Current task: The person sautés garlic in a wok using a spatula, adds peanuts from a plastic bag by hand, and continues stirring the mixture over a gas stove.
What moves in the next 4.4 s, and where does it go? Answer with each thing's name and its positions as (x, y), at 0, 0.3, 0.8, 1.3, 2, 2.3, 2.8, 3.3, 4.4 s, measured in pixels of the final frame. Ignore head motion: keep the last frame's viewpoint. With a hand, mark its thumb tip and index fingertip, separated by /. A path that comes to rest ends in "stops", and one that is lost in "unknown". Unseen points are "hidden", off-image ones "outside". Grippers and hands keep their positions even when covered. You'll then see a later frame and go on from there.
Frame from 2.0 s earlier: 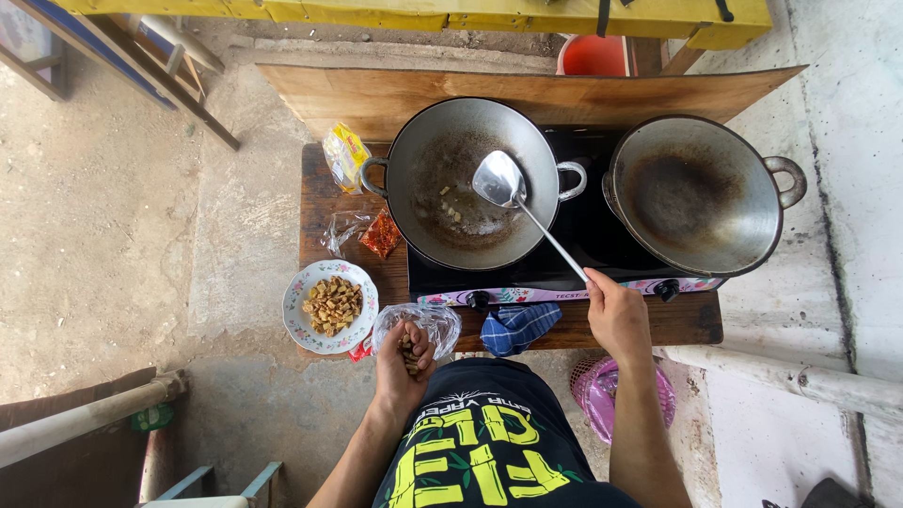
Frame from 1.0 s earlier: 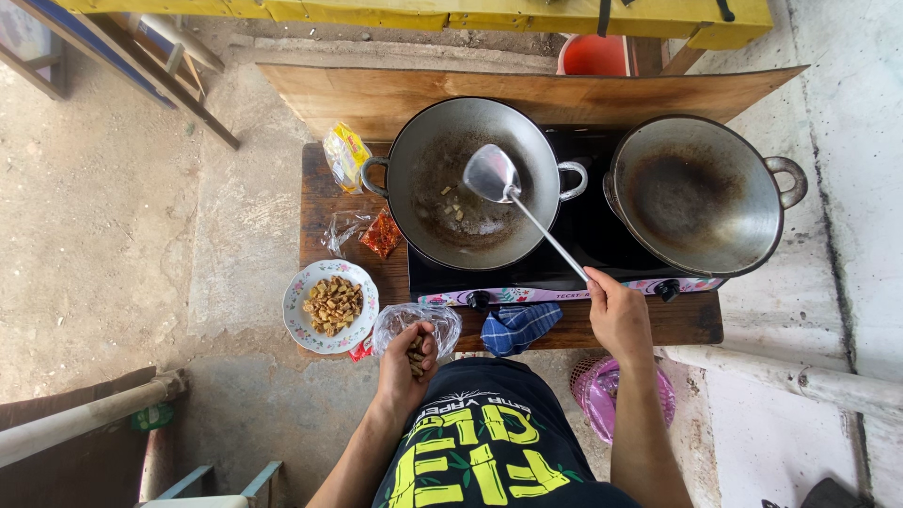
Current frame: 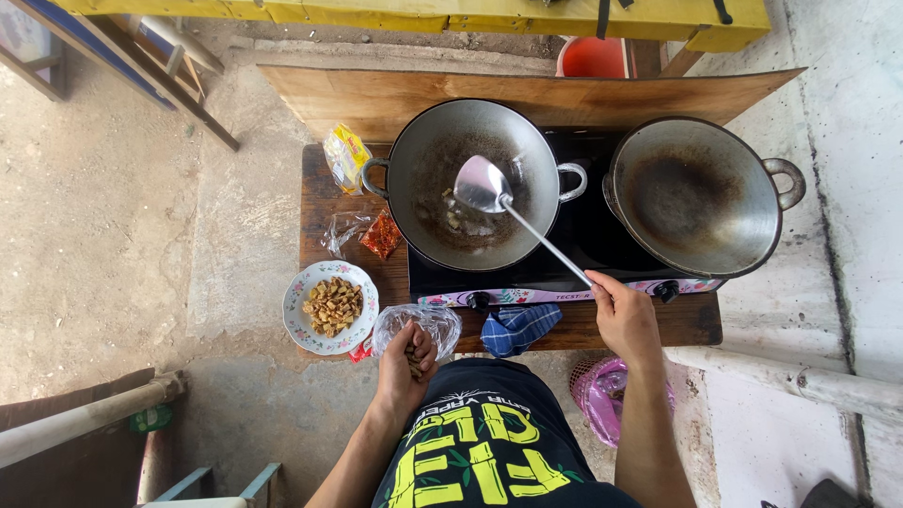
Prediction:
metal spatula: (516, 216) (513, 222) (515, 209) (525, 213) (502, 227) (519, 226) (508, 228) (502, 222) (522, 216)

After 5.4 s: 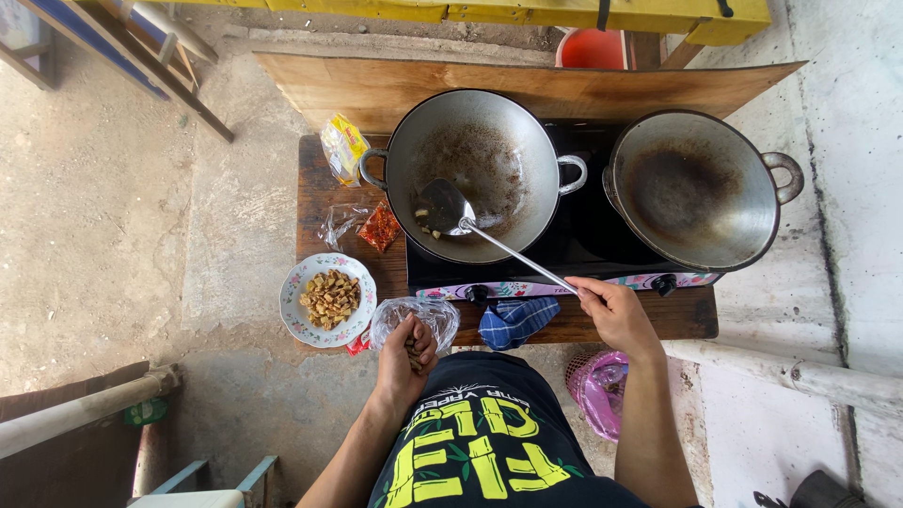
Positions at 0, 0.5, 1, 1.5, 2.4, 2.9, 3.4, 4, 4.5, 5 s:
metal spatula: (487, 236) (497, 233) (492, 235) (545, 197) (518, 201) (499, 200) (484, 212) (494, 218) (505, 214) (520, 205)
left hand: (408, 315)/(414, 334) (409, 316)/(413, 335) (407, 315)/(413, 335) (413, 319)/(425, 321) (408, 315)/(415, 333) (411, 310)/(413, 335) (415, 292)/(418, 311) (423, 286)/(426, 312) (422, 305)/(434, 312) (400, 307)/(402, 332)
right hand: (579, 292)/(565, 277) (594, 293)/(585, 278) (584, 293)/(575, 278) (605, 273)/(603, 259) (591, 278)/(587, 262) (566, 275)/(564, 258) (552, 285)/(546, 260) (544, 294)/(544, 284) (555, 293)/(544, 286) (572, 296)/(562, 285)

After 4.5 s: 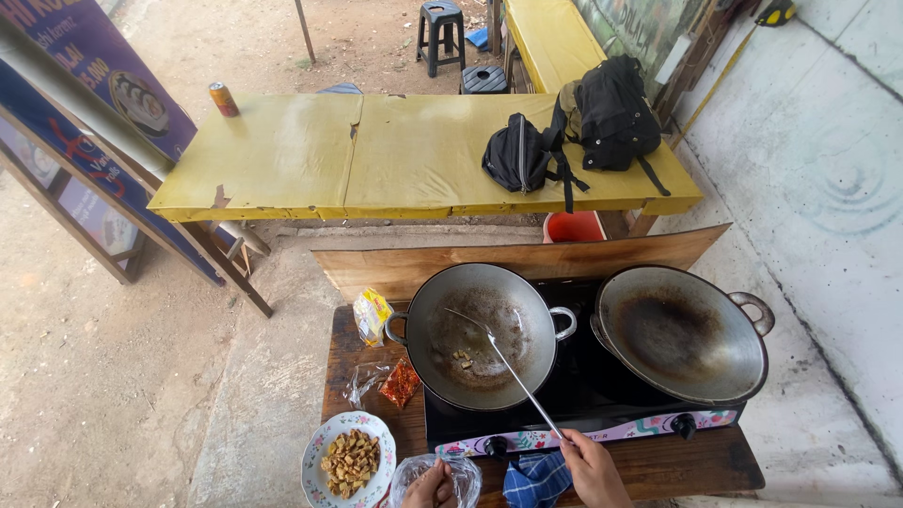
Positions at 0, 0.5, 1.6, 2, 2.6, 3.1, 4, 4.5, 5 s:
metal spatula: (508, 365) (519, 356) (532, 365) (532, 367) (527, 367) (514, 370) (514, 335) (495, 356) (524, 364)
left hand: (435, 461)/(447, 468) (413, 458)/(415, 485) (430, 467)/(418, 459) (428, 469)/(422, 467) (427, 470)/(422, 466) (422, 472)/(423, 486) (408, 472)/(416, 487) (415, 460)/(419, 483) (386, 465)/(396, 473)
right hand: (564, 442)/(553, 436) (577, 442)/(567, 432) (590, 456)/(582, 443) (589, 455)/(581, 445) (586, 453)/(578, 445) (569, 457)/(557, 449) (573, 412)/(573, 420) (559, 416)/(565, 415) (600, 424)/(604, 422)

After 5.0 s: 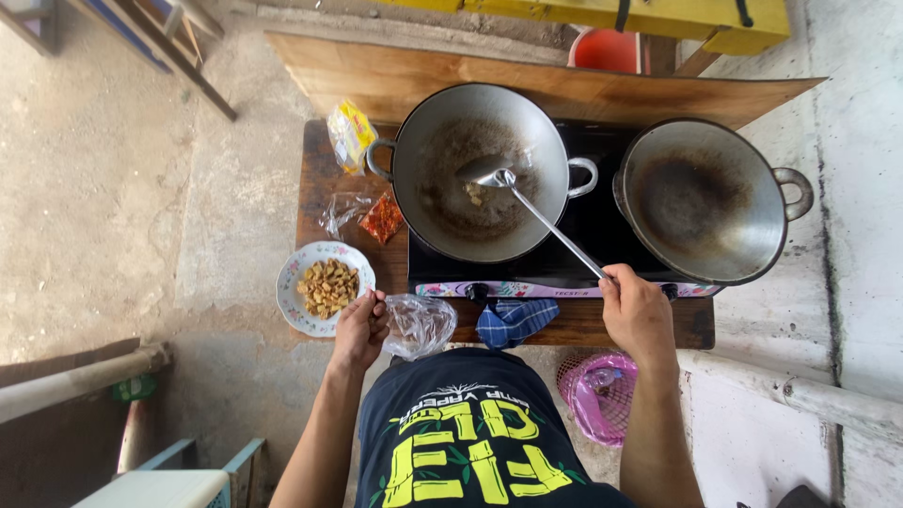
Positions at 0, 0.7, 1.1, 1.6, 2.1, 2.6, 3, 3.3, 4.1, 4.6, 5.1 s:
metal spatula: (529, 206) (527, 211) (529, 212) (529, 212) (531, 210) (530, 208) (535, 211) (536, 209) (534, 230) (520, 200) (504, 190)
left hand: (367, 294)/(378, 302) (397, 319)/(393, 319) (403, 316)/(393, 320) (409, 319)/(394, 317) (416, 307)/(401, 314) (416, 309)/(401, 309) (416, 305)/(402, 311) (410, 305)/(402, 313) (407, 296)/(402, 305) (393, 309)/(400, 313) (399, 292)/(398, 320)
right hand: (602, 277)/(605, 274) (597, 286)/(598, 284) (598, 291)/(599, 288) (598, 292)/(600, 288) (598, 291)/(599, 288) (599, 290)/(603, 285) (603, 292)/(605, 290) (605, 291)/(608, 289) (608, 299)/(613, 293) (589, 276)/(593, 268) (562, 264)/(566, 251)

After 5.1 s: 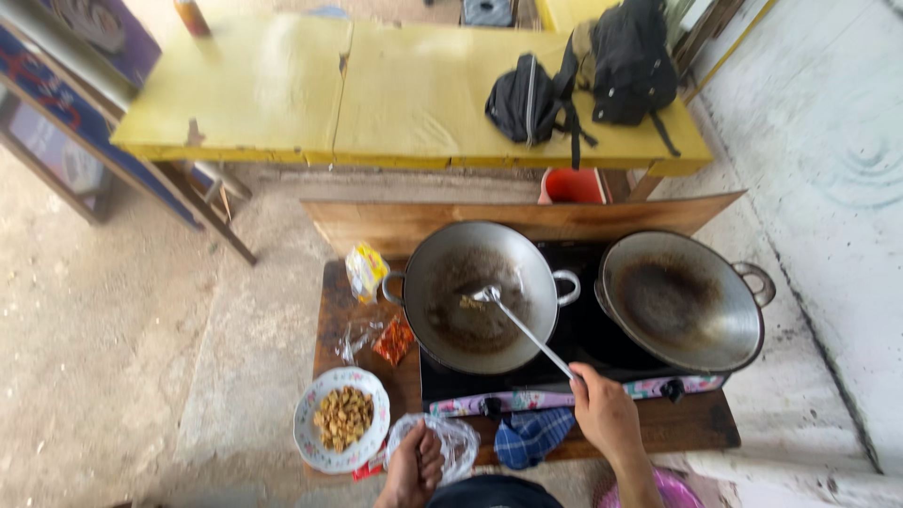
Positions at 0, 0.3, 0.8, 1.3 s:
left hand: (419, 419)/(420, 449) (408, 417)/(415, 426) (385, 404)/(392, 430) (380, 407)/(393, 436)
right hand: (572, 377)/(573, 365) (567, 384)/(568, 372) (555, 401)/(558, 388) (559, 407)/(558, 394)

